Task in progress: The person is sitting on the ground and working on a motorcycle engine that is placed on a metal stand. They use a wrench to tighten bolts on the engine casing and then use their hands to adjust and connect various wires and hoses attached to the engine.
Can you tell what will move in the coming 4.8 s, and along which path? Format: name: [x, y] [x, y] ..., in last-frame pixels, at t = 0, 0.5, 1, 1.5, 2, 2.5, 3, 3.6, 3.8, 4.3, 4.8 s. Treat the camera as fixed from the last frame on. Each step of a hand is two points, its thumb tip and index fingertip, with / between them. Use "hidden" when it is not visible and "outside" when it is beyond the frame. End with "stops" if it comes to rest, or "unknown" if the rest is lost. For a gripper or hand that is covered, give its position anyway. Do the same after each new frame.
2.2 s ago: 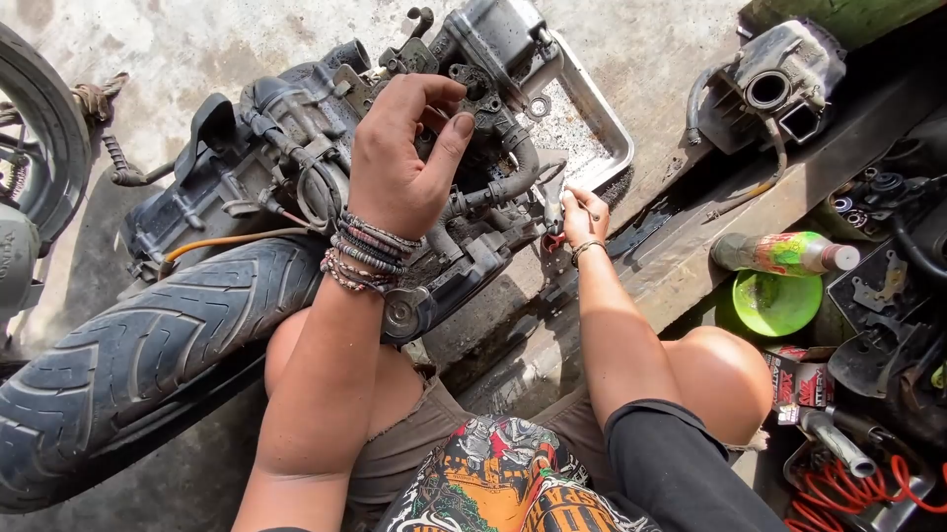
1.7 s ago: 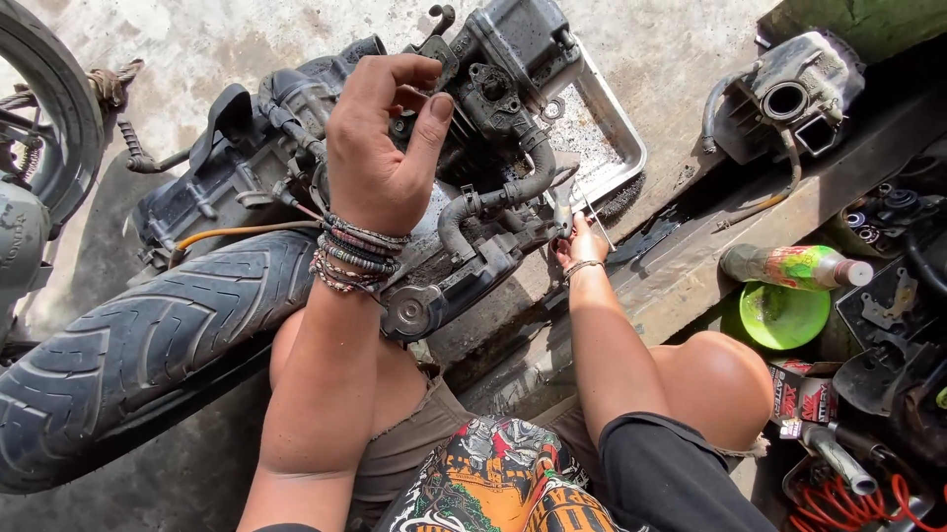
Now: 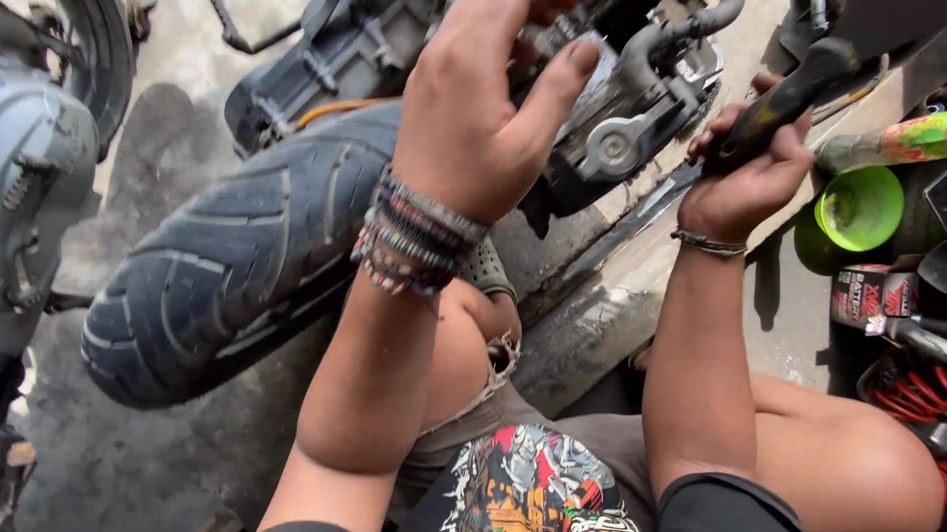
black-handled metal scraper: [784, 100] [521, 246] [488, 214] [475, 219] [467, 191] [479, 212] [476, 197] [473, 204] [470, 195] [490, 204] [487, 179]
right hand: [779, 134]/[758, 88] [518, 299]/[515, 276] [483, 251]/[481, 249] [474, 230]/[469, 249] [471, 210]/[466, 217] [485, 224]/[475, 239] [485, 220]/[472, 233] [481, 226]/[473, 244] [478, 212]/[468, 224] [488, 223]/[487, 216] [486, 200]/[480, 211]

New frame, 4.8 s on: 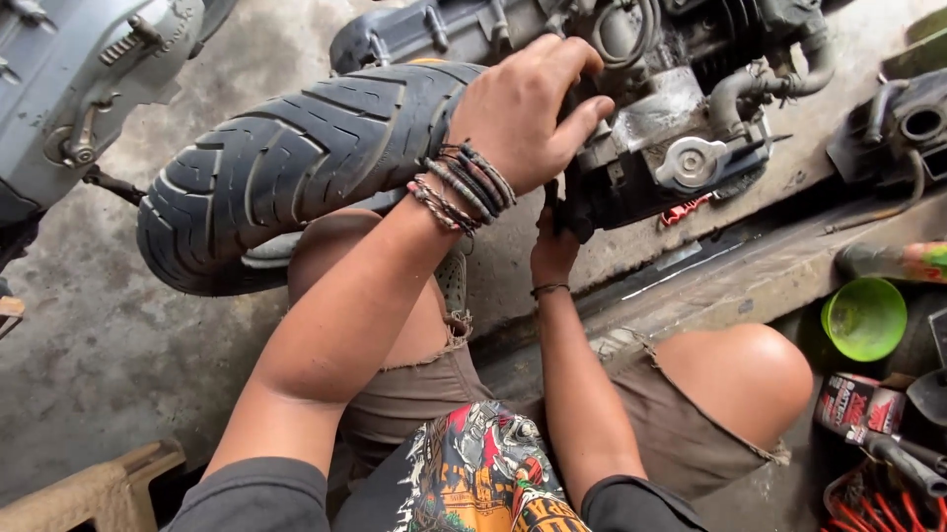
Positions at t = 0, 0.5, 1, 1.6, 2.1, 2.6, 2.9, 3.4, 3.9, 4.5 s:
black-handled metal scraper: [552, 199] [577, 194] [582, 179] [580, 182] [567, 190] [583, 197] [580, 190] [538, 210] [515, 228] [515, 238]
left hand: [603, 105]/[588, 80] [591, 57]/[585, 36] [594, 58]/[580, 36] [595, 58]/[579, 37] [596, 63]/[577, 38] [596, 72]/[580, 48] [596, 68]/[576, 46] [598, 64]/[578, 42] [606, 74]/[580, 51] [604, 86]/[584, 59]
right hand: [546, 218]/[536, 228] [539, 218]/[524, 236] [537, 210]/[545, 201] [551, 210]/[540, 213] [535, 217]/[528, 232] [543, 214]/[529, 226] [539, 205]/[527, 212] [547, 238]/[534, 251] [539, 254]/[549, 245] [528, 262]/[547, 252]

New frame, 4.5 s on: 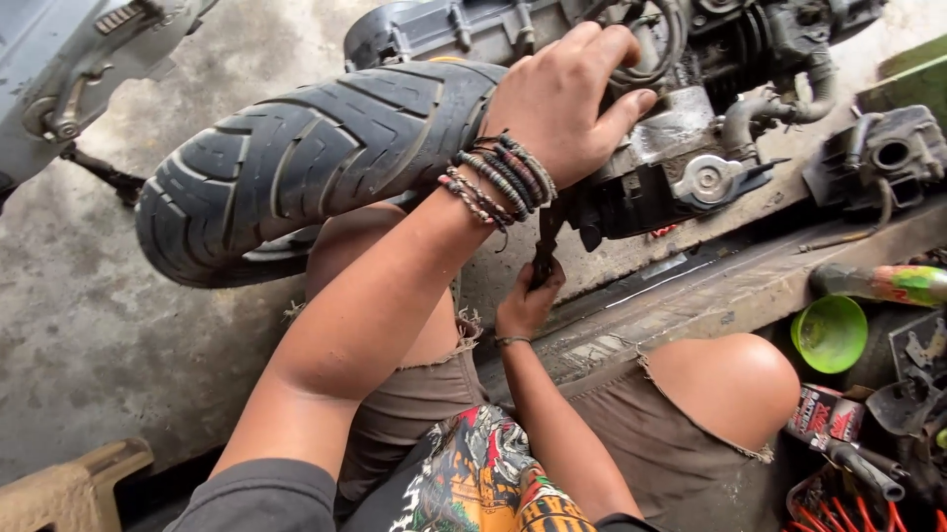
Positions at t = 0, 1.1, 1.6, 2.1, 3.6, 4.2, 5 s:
black-handled metal scraper: [546, 244] [548, 252] [557, 223] [540, 263] [585, 249] stops
thin metal pick rod: hidden hidden hidden hidden [686, 200] [695, 267] [554, 218]
left hand: [647, 97]/[628, 69] [652, 102]/[628, 71] [660, 108]/[640, 76] [680, 143]/[675, 107] [735, 191]/[736, 159] [629, 262]/[637, 224] [527, 236]/[536, 242]
right hand: [531, 264]/[549, 256] [533, 272]/[541, 273] [555, 236]/[552, 241] [538, 280]/[547, 273] [674, 213]/[665, 207] [713, 260]/[711, 257] [740, 229]/[735, 221]

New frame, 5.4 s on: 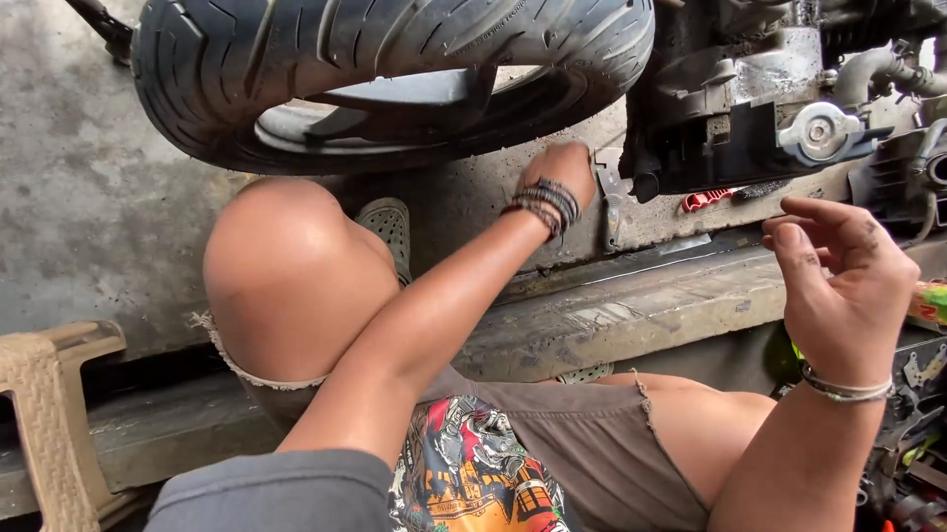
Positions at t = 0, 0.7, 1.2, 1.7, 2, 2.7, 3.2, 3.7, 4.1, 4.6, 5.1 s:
thin metal pick rod: [596, 157] [615, 162] [604, 157] [608, 171] [607, 172] [608, 177] [609, 159] [616, 144] [608, 150] [611, 144] [617, 152]
left hand: [572, 175]/[581, 181] [577, 194]/[588, 204] [576, 191]/[586, 193] [572, 201]/[577, 209] [574, 202]/[575, 209] [592, 198]/[593, 210] [589, 191]/[597, 195] [599, 180]/[620, 174] [579, 187]/[587, 195] [575, 171]/[580, 183] [579, 176]/[582, 195]
right hand: [786, 220]/[791, 208] [759, 224]/[763, 202] [739, 229]/[743, 202] [722, 223]/[726, 198] [716, 224]/[720, 198] [707, 229]/[707, 202] [705, 234]/[704, 202] [710, 236]/[708, 203] [708, 233]/[710, 197] [709, 236]/[710, 202] [704, 237]/[703, 200]

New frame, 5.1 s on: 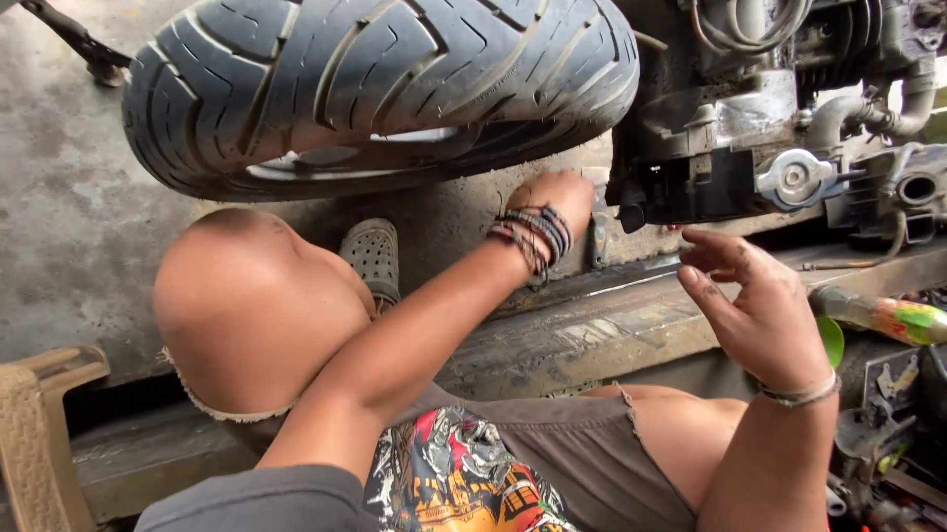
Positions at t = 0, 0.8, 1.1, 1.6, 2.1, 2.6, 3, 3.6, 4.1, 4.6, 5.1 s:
thin metal pick rod: [601, 186] [611, 197] [613, 183] [606, 185] [602, 184] [604, 177] [598, 189] [602, 198] [594, 208] [594, 200] [591, 207]
left hand: [565, 210]/[568, 227] [564, 219]/[573, 223] [561, 203]/[575, 205] [551, 205]/[562, 205] [559, 207]/[570, 209] [550, 199]/[564, 199] [551, 205]/[562, 207] [559, 212]/[563, 220] [578, 215]/[580, 236] [570, 213]/[574, 231] [570, 210]/[576, 228]
right hand: [685, 277]/[684, 241] [697, 277]/[697, 242] [700, 276]/[700, 240] [699, 283]/[699, 243] [689, 281]/[689, 242] [694, 284]/[696, 244] [693, 284]/[693, 241] [698, 284]/[699, 243] [682, 285]/[685, 243] [706, 202]/[781, 134] [696, 208]/[773, 140]

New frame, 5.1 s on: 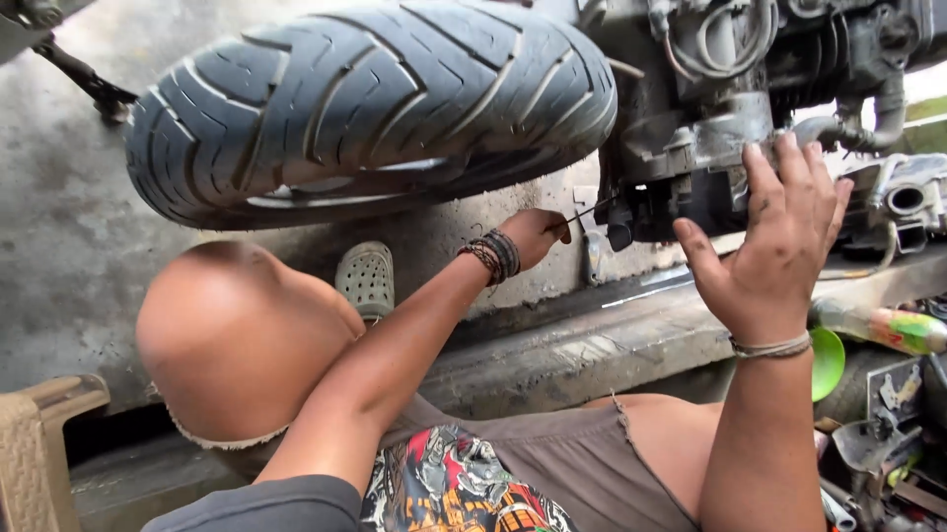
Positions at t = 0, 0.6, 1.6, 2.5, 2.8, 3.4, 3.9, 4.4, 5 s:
thin metal pick rod: [582, 213] [577, 202] [587, 194] [593, 191] [590, 183] [586, 190] [586, 166] stops
left hand: [561, 216]/[567, 234] [553, 220]/[554, 229] [564, 215]/[567, 224] [558, 207]/[560, 227] [546, 209]/[557, 221] [550, 225]/[548, 236] [549, 204]/[552, 211] stops

